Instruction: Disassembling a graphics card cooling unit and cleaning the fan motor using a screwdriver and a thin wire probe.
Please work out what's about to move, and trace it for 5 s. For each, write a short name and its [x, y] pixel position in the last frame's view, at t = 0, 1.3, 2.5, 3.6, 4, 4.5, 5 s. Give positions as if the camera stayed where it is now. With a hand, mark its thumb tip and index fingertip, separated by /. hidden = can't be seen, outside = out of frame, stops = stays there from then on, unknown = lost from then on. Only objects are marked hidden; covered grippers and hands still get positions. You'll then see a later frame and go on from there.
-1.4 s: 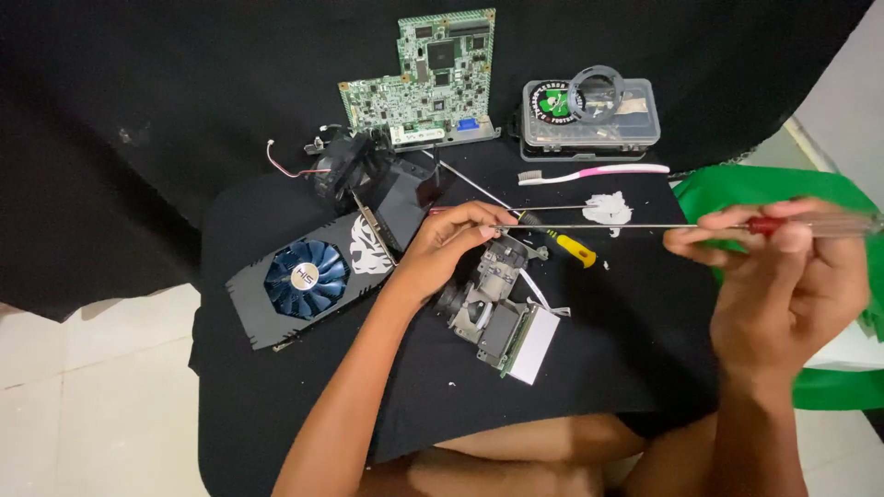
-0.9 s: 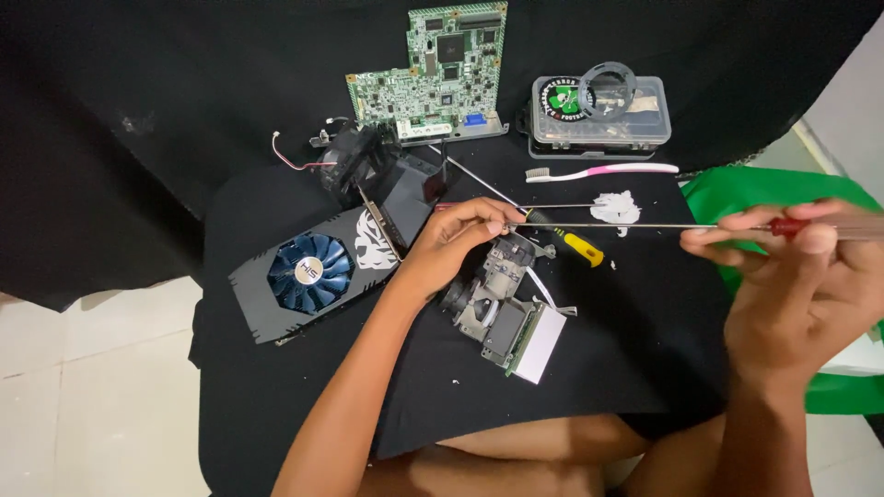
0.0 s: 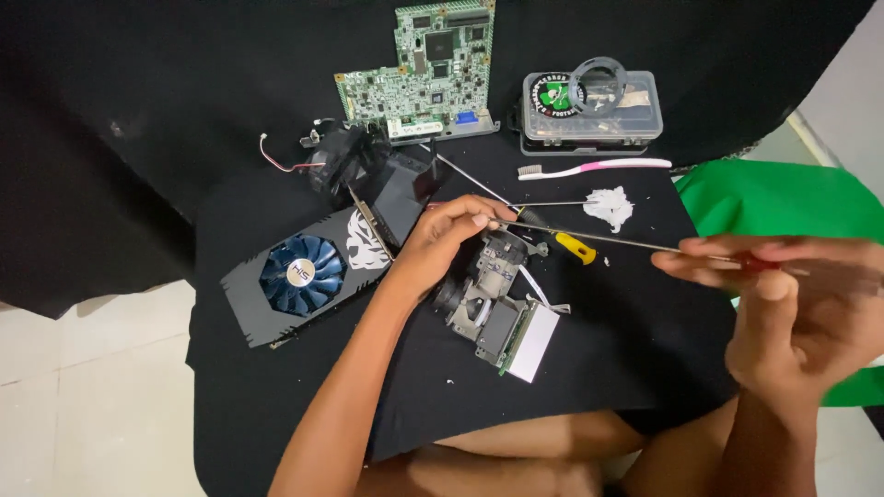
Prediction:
long red-handled screwdriver: [718, 258] [720, 267] [672, 182] [595, 182] [601, 182] [588, 172] [588, 182]
left hand: [487, 216]/[502, 226] [504, 241]/[519, 221] [544, 247]/[551, 247] [533, 249]/[559, 227] stops
right hand: [767, 266]/[771, 248] [797, 263]/[781, 259] [730, 190]/[720, 90] [536, 184]/[596, 165] [564, 172]/[617, 171] [571, 175]/[597, 162] [598, 158]/[616, 124]

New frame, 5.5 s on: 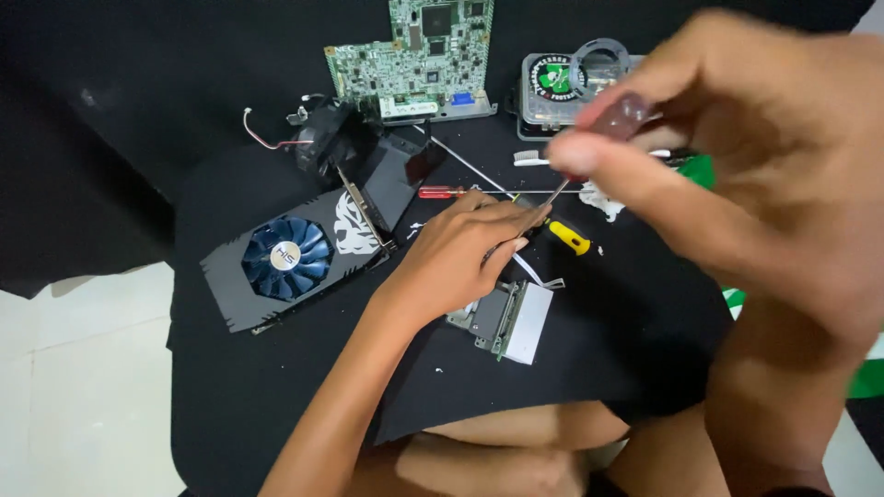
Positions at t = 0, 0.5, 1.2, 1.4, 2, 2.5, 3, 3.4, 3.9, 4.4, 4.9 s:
long red-handled screwdriver: [580, 163] [573, 155] [572, 134] [571, 140] [547, 146] [572, 145] [580, 175] [605, 146] [611, 159] [629, 158] [764, 78]
left hand: [514, 242]/[550, 209] [509, 242]/[545, 207] [510, 243]/[550, 209] [511, 240]/[550, 210] [508, 242]/[549, 212] [510, 241]/[546, 213] [510, 243]/[554, 215] [539, 242]/[557, 207] [527, 235]/[558, 213] [534, 241]/[551, 233] [471, 177]/[495, 142]
right hand: [547, 143]/[585, 101] [561, 121]/[531, 83] [514, 97]/[589, 113] [575, 125]/[536, 72] [565, 114]/[542, 133] [548, 122]/[576, 38] [635, 144]/[605, 77] [592, 48]/[632, 20] [594, 109]/[694, 91] [615, 86]/[649, 100] [858, 31]/[800, 3]

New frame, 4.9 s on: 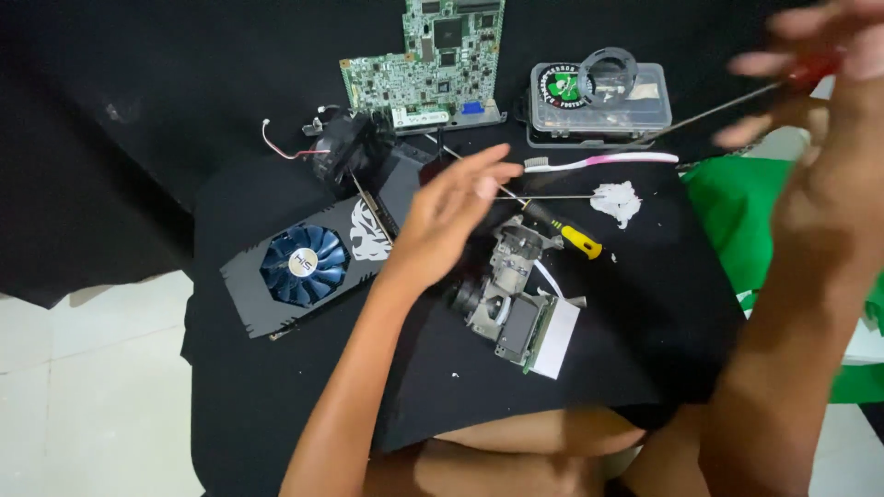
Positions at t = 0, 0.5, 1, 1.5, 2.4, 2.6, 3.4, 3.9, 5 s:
long red-handled screwdriver: [773, 86] [826, 200] [821, 188] [820, 212] [773, 215] [771, 216] [768, 221] [765, 230] [726, 279]
left hand: [489, 182]/[510, 149] [476, 189]/[501, 220] [474, 186]/[503, 216] [504, 228]/[525, 207] [522, 243]/[533, 242] [525, 250]/[533, 246] [527, 259]/[527, 254] [528, 267]/[521, 267] [523, 270]/[516, 273]
right hand: [863, 41]/[806, 16] outside outside/[879, 155] outside outside/[871, 177] outside/[868, 176] outside/[863, 187] [881, 222]/[854, 189] [856, 305]/[766, 252]

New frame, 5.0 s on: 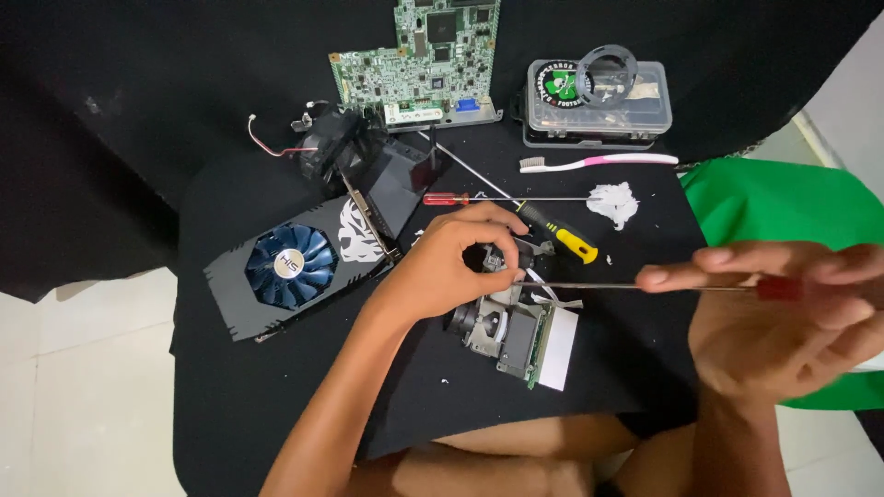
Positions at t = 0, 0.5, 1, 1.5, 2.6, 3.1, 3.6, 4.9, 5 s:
long red-handled screwdriver: [729, 287] [756, 260] [730, 261] [734, 262] [712, 260] [763, 268] [745, 256] [718, 248] [716, 248]
metal lens assembly with heatsink and ribbon cable: [508, 312] [516, 308] [516, 315] [515, 315] [516, 309] [513, 292] [490, 303] [506, 307] [506, 306]
left hand: [519, 273]/[512, 276] [516, 266]/[536, 232] [515, 265]/[538, 258] [512, 264]/[538, 257] [514, 270]/[551, 257] [498, 245]/[516, 215] [467, 250]/[501, 200] [489, 272]/[525, 216] [488, 270]/[525, 217]
right hand: [867, 318]/[772, 260] [874, 246]/[833, 224] [845, 254]/[803, 228] [862, 265]/[804, 229] [804, 241]/[776, 224] [863, 262]/[836, 225] [838, 242]/[806, 226] [789, 231]/[767, 220] [787, 229]/[765, 219]

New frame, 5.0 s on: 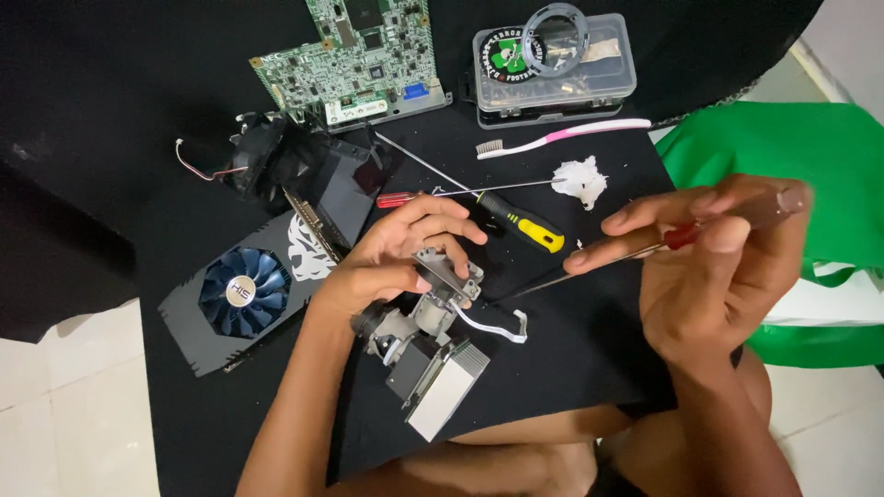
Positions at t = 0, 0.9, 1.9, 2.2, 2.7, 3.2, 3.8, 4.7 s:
long red-handled screwdriver: [658, 246] [762, 214] [762, 210] [762, 211] [766, 223] [767, 228] [747, 201] [709, 207]
metal lens assembly with heatsink and ribbon cable: [428, 337] [439, 291] [438, 303] [438, 303] [438, 303] [438, 303] [438, 303] [421, 300]
left hand: [430, 284]/[465, 219] [428, 232]/[450, 200] [490, 273]/[497, 263] [492, 269]/[491, 268] [490, 276]/[493, 271] [485, 275]/[488, 271] [451, 246]/[456, 236] [398, 249]/[428, 203]
right hand: [731, 222]/[713, 205] outside/[853, 190] [881, 208]/[854, 161] [878, 209]/[832, 177] outside outside outside/[844, 176] [831, 254]/[783, 184]

